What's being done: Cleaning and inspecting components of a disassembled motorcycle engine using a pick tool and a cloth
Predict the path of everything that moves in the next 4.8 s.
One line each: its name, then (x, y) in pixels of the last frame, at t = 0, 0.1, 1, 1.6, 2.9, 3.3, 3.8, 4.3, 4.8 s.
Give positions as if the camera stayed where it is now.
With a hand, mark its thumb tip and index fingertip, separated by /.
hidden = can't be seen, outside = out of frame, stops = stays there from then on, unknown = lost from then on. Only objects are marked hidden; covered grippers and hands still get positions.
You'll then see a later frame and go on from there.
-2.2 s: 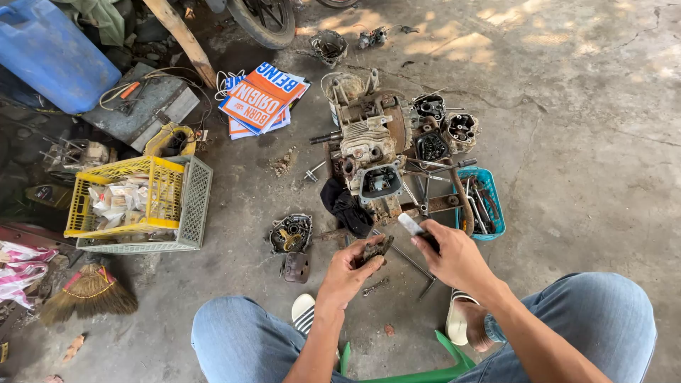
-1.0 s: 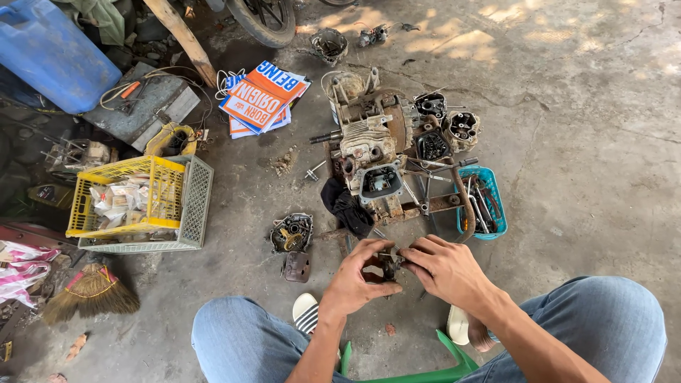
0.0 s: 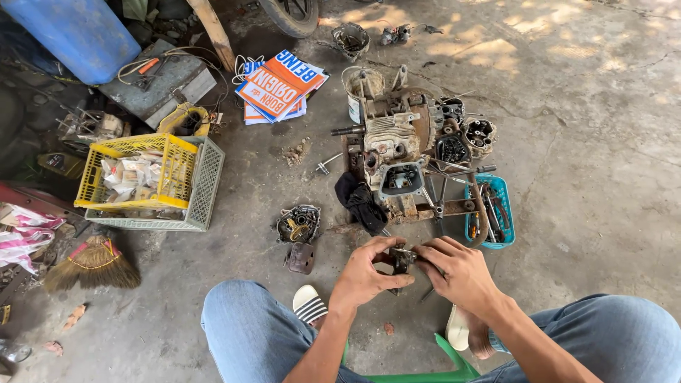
small grimy metal engine part: (396, 262) (395, 263) (397, 261) (402, 264) (402, 252) (390, 256) (388, 255) (387, 254) (390, 245)
flat metal scraper blade: (424, 262) (417, 250) (431, 248) (435, 250) (426, 247) (448, 246) (432, 245) (422, 253) (407, 256)
left hand: (412, 282)/(403, 243) (412, 280)/(404, 241) (411, 283)/(405, 230) (411, 288)/(409, 237) (402, 265)/(403, 229) (409, 278)/(395, 234) (400, 259)/(386, 233) (392, 256)/(383, 231) (395, 255)/(385, 234)
right hand: (420, 256)/(415, 254) (426, 247)/(420, 244) (431, 254)/(429, 255) (433, 254)/(436, 244) (425, 258)/(429, 253) (443, 248)/(449, 240) (434, 251)/(438, 239) (412, 266)/(419, 241) (408, 266)/(418, 262)

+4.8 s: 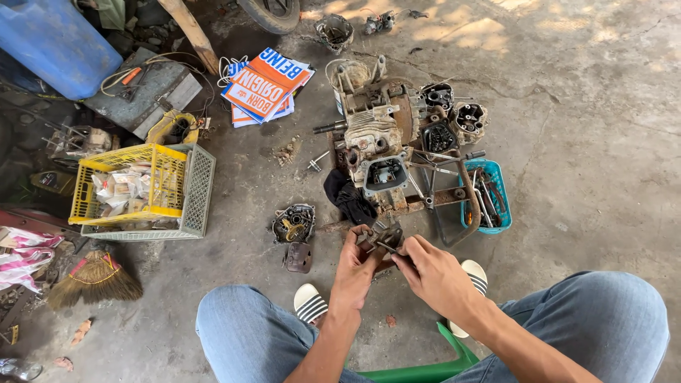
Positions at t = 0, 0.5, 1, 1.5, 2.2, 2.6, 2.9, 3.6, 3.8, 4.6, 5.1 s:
small grimy metal engine part: (380, 240) (383, 242) (385, 237) (385, 237) (382, 235) (378, 234) (375, 232) (375, 223) (374, 222) (375, 227) (368, 224)
flat metal scraper blade: (395, 251) (393, 257) (388, 247) (396, 251) (394, 247) (399, 245) (398, 245) (400, 238) (399, 238) (389, 237) (386, 243)
left hand: (384, 250)/(374, 229) (366, 248)/(370, 234) (368, 248)/(368, 232) (370, 248)/(370, 233) (383, 257)/(377, 238) (381, 251)/(374, 222) (381, 248)/(375, 230) (378, 245)/(367, 227) (378, 243)/(368, 226) (380, 244)/(370, 228) (366, 244)/(365, 238)
right hand: (397, 260)/(407, 256) (394, 266)/(404, 260) (395, 258)/(396, 252) (399, 256)/(408, 257) (399, 252)/(409, 257) (402, 250)/(415, 254) (395, 252)/(407, 252) (400, 243)/(411, 246) (397, 244)/(411, 248) (389, 245)/(396, 250) (391, 250)/(402, 253)

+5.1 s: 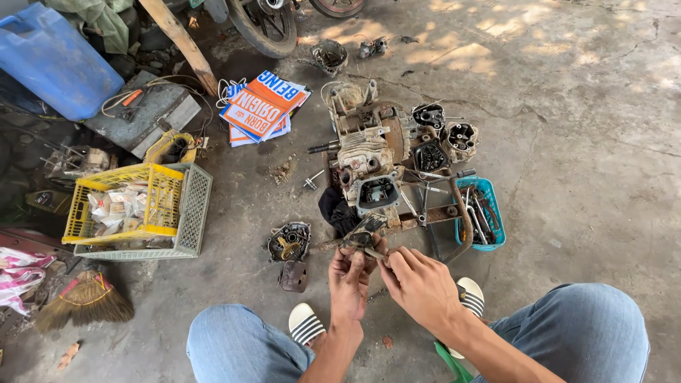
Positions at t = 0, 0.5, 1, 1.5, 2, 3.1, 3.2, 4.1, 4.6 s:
small grimy metal engine part: (362, 237) (356, 237) (374, 245) (377, 247) stops
flat metal scraper blade: (379, 256) (407, 245) (402, 239) (402, 237) (402, 239) (403, 237) (403, 237) (393, 249) (392, 249)
left hand: (361, 257)/(359, 251) (356, 253)/(355, 245) (373, 259)/(377, 254) (379, 257)/(383, 243) (380, 259)/(384, 245) (380, 257)/(384, 242) (380, 258)/(384, 245) (385, 260)/(380, 257) (383, 259)/(378, 251)
right hand: (384, 263)/(395, 266) (403, 244)/(414, 248) (399, 244)/(408, 243) (401, 240)/(410, 240) (402, 243)/(411, 242) (405, 240)/(415, 244) (404, 241)/(413, 242) (394, 254)/(405, 258) (392, 254)/(399, 257)

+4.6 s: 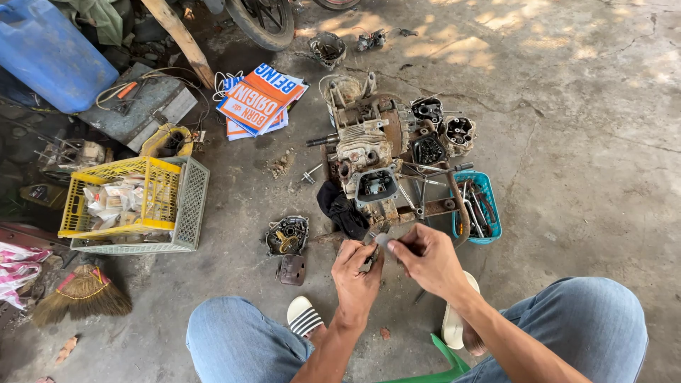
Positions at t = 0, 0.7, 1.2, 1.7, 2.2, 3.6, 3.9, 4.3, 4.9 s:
small grimy metal engine part: (373, 246) (372, 244) (373, 247) (375, 246) (378, 245) (368, 251) (366, 250) (356, 247) (374, 256)
flat metal scraper blade: (392, 244) (388, 251) (393, 246) (396, 242) (412, 231) (391, 247) (401, 249) (402, 251) (400, 246)
left hand: (382, 254)/(378, 246) (380, 254)/(378, 248) (382, 255)/(377, 251) (385, 251)/(380, 243) (385, 254)/(381, 248) (384, 254)/(373, 240) (367, 248)/(357, 235) (354, 244)/(343, 239) (374, 251)/(370, 237)
right hand: (391, 248)/(398, 252) (387, 256)/(399, 260) (393, 250)/(404, 253) (398, 247)/(407, 249) (410, 234)/(422, 235) (396, 248)/(405, 253) (397, 254)/(407, 249) (396, 259)/(408, 256) (398, 247)/(414, 249)

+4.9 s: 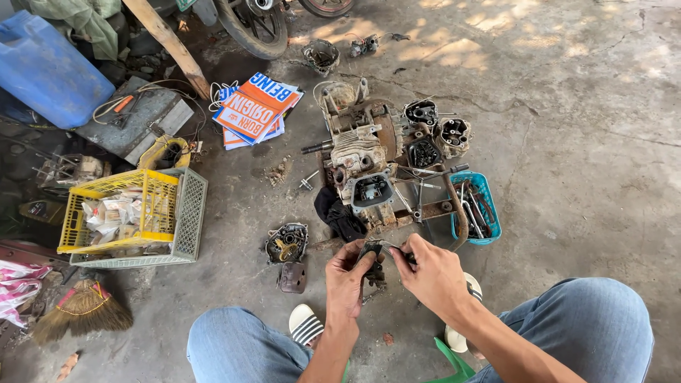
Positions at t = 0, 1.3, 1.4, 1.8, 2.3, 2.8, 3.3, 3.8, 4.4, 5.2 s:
small grimy metal engine part: (372, 262) (372, 263) (372, 262) (370, 261) (368, 259) (368, 261) (368, 264) (368, 263) (365, 261) (357, 258)
flat metal scraper blade: (398, 251) (392, 252) (393, 253) (398, 249) (389, 257) (387, 255) (383, 261) (386, 250) (389, 252) (400, 253)
left hand: (372, 257)/(368, 243) (370, 258)/(363, 253) (370, 258)/(363, 253) (362, 253)/(358, 247) (357, 249)/(360, 242) (359, 251)/(359, 241) (359, 250)/(360, 243) (367, 253)/(363, 242) (369, 253)/(366, 240) (350, 244)/(354, 248)
right hand: (396, 252)/(412, 254) (389, 252)/(406, 256) (390, 251)/(406, 255) (394, 247)/(410, 250) (388, 261)/(402, 260) (385, 259)/(396, 264) (382, 267)/(397, 268) (384, 254)/(399, 260) (386, 256)/(402, 262) (389, 263)/(394, 262)

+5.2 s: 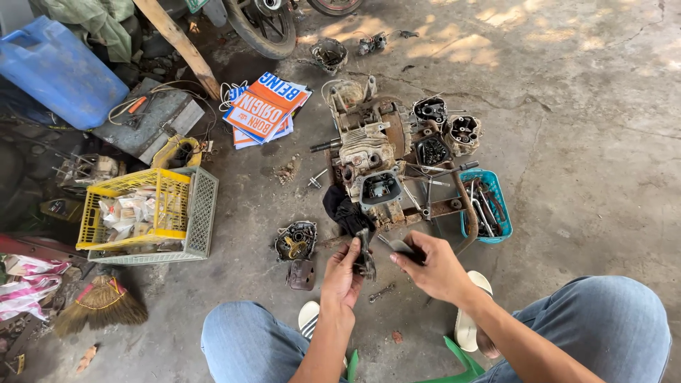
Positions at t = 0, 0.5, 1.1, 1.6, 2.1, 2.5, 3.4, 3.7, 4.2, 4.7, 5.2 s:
small grimy metal engine part: (364, 255) (351, 247) (353, 255) (347, 252) (349, 253) (347, 249) (348, 247) (351, 247) (355, 253) (358, 253) (362, 253)
flat metal scraper blade: (406, 250) (407, 266) (385, 275) (387, 258) (387, 261) (387, 261) (392, 264) (400, 257) (403, 253) (404, 259) (397, 254)
left hand: (357, 241)/(361, 245) (341, 237)/(361, 238) (344, 240)/(350, 241) (347, 241)/(351, 243) (352, 242)/(355, 245) (351, 243)/(350, 241) (353, 242)/(351, 238) (352, 240)/(354, 237) (360, 248)/(354, 245) (366, 251)/(357, 246) (374, 256)/(364, 248)
right hand: (395, 259)/(400, 259) (400, 275)/(404, 274) (387, 283)/(390, 290) (412, 280)/(385, 252) (408, 282)/(382, 256) (405, 273)/(384, 257) (408, 280)/(380, 264) (402, 266)/(393, 254) (405, 265)/(403, 260) (406, 266)/(401, 252) (409, 266)/(409, 256)

